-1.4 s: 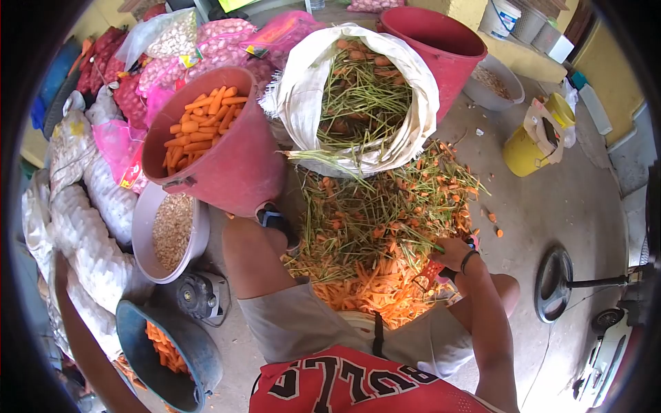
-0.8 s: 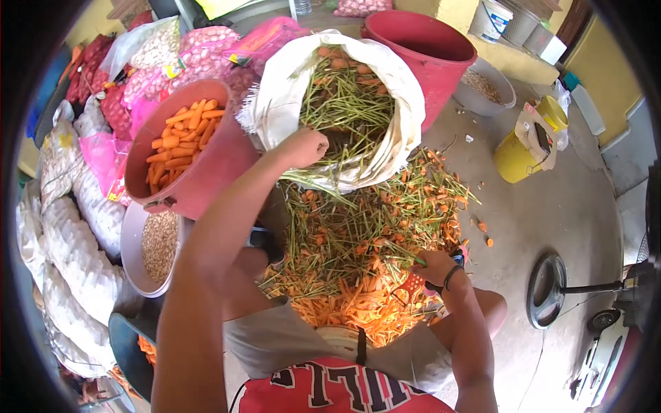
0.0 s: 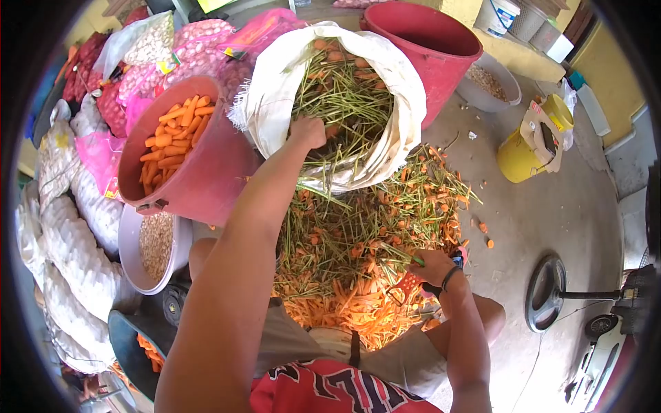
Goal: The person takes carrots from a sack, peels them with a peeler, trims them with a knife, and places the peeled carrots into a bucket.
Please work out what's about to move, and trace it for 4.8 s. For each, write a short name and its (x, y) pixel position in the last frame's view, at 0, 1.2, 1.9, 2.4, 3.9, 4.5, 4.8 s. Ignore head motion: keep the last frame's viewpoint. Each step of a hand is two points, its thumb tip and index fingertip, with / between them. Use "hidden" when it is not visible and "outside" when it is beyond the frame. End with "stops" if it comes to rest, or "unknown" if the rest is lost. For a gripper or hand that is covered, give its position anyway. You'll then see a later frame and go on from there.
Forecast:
orange Y-shaped peeler: (406, 286) (402, 299) (359, 287) (365, 285) (368, 265) (369, 266) (372, 261)
green-handled knife: (415, 259) (412, 277) (374, 269) (386, 273) (400, 256) (402, 257) (403, 249)
long curved carrot: (330, 131) (329, 261) (345, 276) (327, 265) (325, 296) (322, 285) (327, 296)
left hand: (320, 140)/(315, 135) (321, 254)/(338, 251) (339, 287)/(337, 268) (326, 268)/(327, 246) (332, 277)/(341, 267) (328, 268)/(336, 252) (334, 280)/(342, 265)
right hand: (409, 268)/(413, 258) (400, 286)/(410, 274) (370, 275)/(376, 267) (366, 289)/(380, 260) (375, 263)/(395, 245) (371, 267)/(391, 249) (380, 259)/(398, 244)

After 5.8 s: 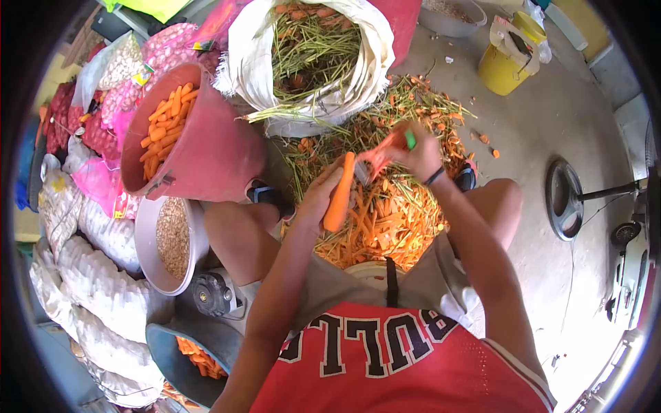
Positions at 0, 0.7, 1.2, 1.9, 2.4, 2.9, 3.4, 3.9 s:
orange Y-shaped peeler: (379, 157) (378, 152) (379, 148) (378, 147) (387, 143) (365, 199) (384, 206) (391, 223)
green-handled knife: (410, 138) (409, 134) (413, 130) (409, 130) (417, 127) (376, 176) (383, 184) (385, 195)
long curved carrot: (340, 193) (343, 205) (338, 196) (343, 204) (344, 193) (342, 176) (354, 181) (152, 97)
left hand: (339, 171)/(349, 160) (343, 177)/(354, 175) (335, 171)/(350, 170) (342, 178)/(353, 181) (343, 168)/(353, 172) (351, 177)/(350, 171) (365, 186)/(359, 175) (176, 85)/(186, 77)
right hand: (383, 154)/(397, 130) (383, 147)/(398, 125) (386, 142)/(401, 121) (384, 139)/(404, 119) (393, 137)/(413, 119) (370, 179)/(373, 170) (386, 186)/(394, 181) (389, 205)/(400, 200)

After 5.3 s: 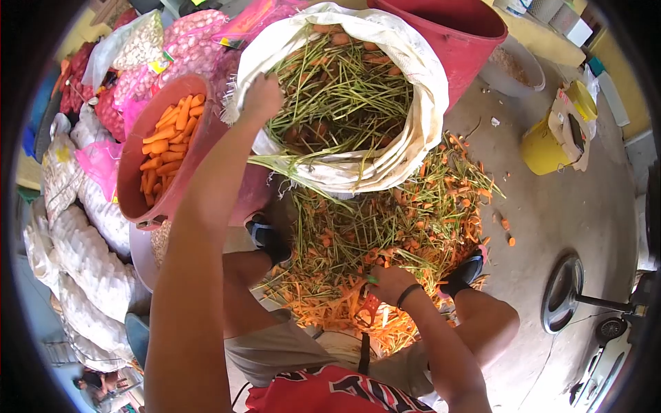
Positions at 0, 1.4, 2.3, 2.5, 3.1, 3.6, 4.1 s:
orange Y-shaped peeler: (368, 308) (370, 312) (378, 303) (360, 324) (353, 318) (383, 286) (334, 336)
green-handled knife: (370, 279) (371, 284) (405, 285) (382, 303) (389, 304) (428, 280) (369, 324)
short thick carrot: hidden (295, 83) (329, 276) (340, 303) (324, 298) (326, 319) (327, 308)
left hand: (278, 95)/(272, 86) (278, 87)/(274, 85) (332, 267)/(336, 240) (346, 310)/(353, 293) (325, 285)/(334, 265) (331, 306)/(347, 287) (331, 294)/(344, 276)
right hand: (369, 287)/(378, 280) (371, 292)/(380, 281) (395, 286)/(402, 274) (372, 308)/(380, 296) (356, 321)/(375, 291) (389, 284)/(411, 261) (345, 326)/(359, 309)

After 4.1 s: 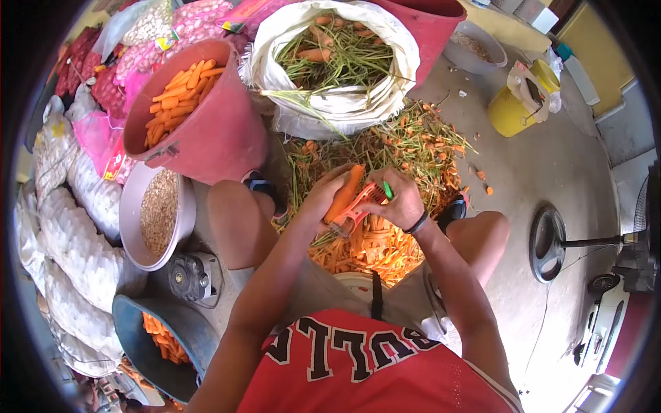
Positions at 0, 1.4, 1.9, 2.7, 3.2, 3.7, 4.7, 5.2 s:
orange Y-shaped peeler: (356, 210) (374, 190) (361, 208) (370, 199) (399, 166) (370, 210) (381, 234) (383, 223)
green-handled knife: (387, 189) (408, 175) (392, 190) (397, 184) (431, 154) (382, 191) (379, 208) (378, 198)
short thick carrot: (344, 194) (342, 202) (344, 206) (343, 210) (351, 215) (350, 191) hidden hidden
left hand: (349, 172)/(357, 163) (350, 174)/(361, 172) (349, 178)/(359, 175) (350, 181)/(360, 186) (360, 186)/(367, 189) (360, 183)/(358, 183) (287, 35)/(292, 37) (317, 43)/(330, 35)
right hand: (366, 198)/(377, 172) (376, 191)/(390, 162) (364, 203)/(376, 175) (370, 199)/(383, 169) (407, 164)/(419, 149) (379, 193)/(379, 184) (380, 216)/(392, 217) (378, 204)/(384, 199)

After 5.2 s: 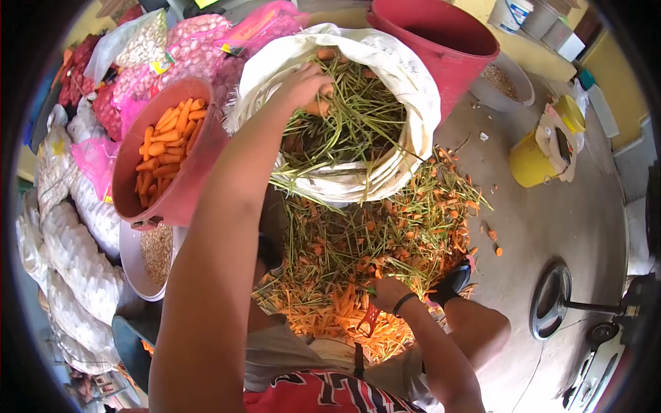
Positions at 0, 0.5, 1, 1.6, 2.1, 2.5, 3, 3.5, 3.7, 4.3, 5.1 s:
orange Y-shaped peeler: (370, 317) (372, 311) (364, 317) (380, 313) (360, 327) (355, 314) (331, 332) (328, 338) (393, 276) (328, 338) (353, 321)
green-handled knife: (369, 289) (377, 281) (383, 298) (389, 291) (371, 303) (370, 293) (364, 318) (363, 327) (435, 275) (363, 329) (386, 312)
long tapered carrot: (325, 89) (344, 108) (360, 298) (334, 322) (339, 303) (343, 311) (327, 314) (326, 315) (327, 330) (326, 321) (327, 330)
left hand: (313, 92)/(330, 81) (355, 86)/(353, 69) (370, 300)/(365, 283) (318, 309)/(320, 280) (334, 311)/(334, 288) (338, 316)/(339, 296) (332, 297)/(343, 279) (331, 296)/(345, 279) (332, 311)/(345, 293) (331, 297)/(344, 282) (335, 303)/(347, 286)
right hand: (367, 298)/(376, 289) (375, 289)/(380, 281) (381, 301)/(383, 291) (388, 300)/(391, 295) (365, 308)/(366, 294) (367, 301)/(368, 289) (340, 330)/(352, 305) (340, 332)/(348, 315) (400, 279)/(422, 260) (347, 328)/(358, 310) (358, 317)/(373, 300)

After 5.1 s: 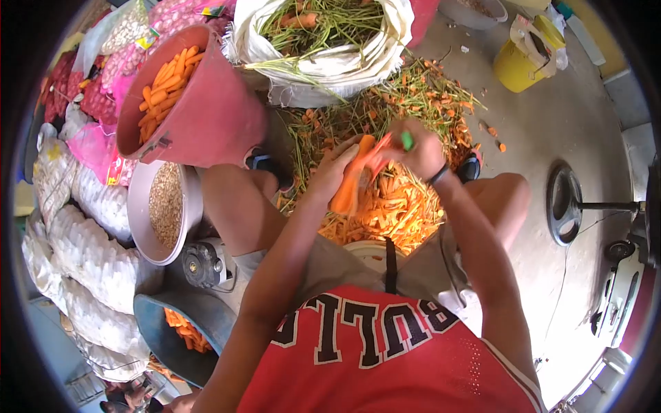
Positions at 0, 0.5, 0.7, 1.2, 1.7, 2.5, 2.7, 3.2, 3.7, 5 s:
orange Y-shaped peeler: (376, 159) (397, 126) (355, 192) (376, 159) (400, 122) (383, 167) (373, 171) (390, 180) (390, 193) (391, 172)
green-handled knife: (406, 140) (431, 116) (386, 170) (406, 142) (435, 114) (402, 142) (389, 149) (396, 154) (388, 171) (409, 148)
long tapered carrot: (352, 174) (352, 180) (346, 168) (349, 178) (348, 180) (347, 160) (362, 151) (366, 142) (145, 50) hidden
stout carrot with stalks: (299, 21) (299, 21) (299, 21) (299, 21) (299, 21) (299, 21) (299, 21) (299, 21) (299, 21) (381, 146)
left hand: (354, 147)/(363, 136) (357, 149)/(367, 142) (349, 137)/(358, 129) (354, 145)/(363, 138) (355, 148)/(364, 148) (357, 146)/(361, 142) (369, 145)/(369, 143) (371, 141)/(367, 140) (236, 4)/(244, 2) (389, 157)/(378, 137)
right hand: (381, 154)/(391, 130) (398, 129)/(414, 110) (369, 172)/(377, 143) (379, 155)/(391, 131) (404, 123)/(417, 107) (396, 144)/(396, 135) (384, 151)/(386, 144) (396, 159)/(404, 161) (389, 176)/(392, 172) (402, 151)/(403, 141)

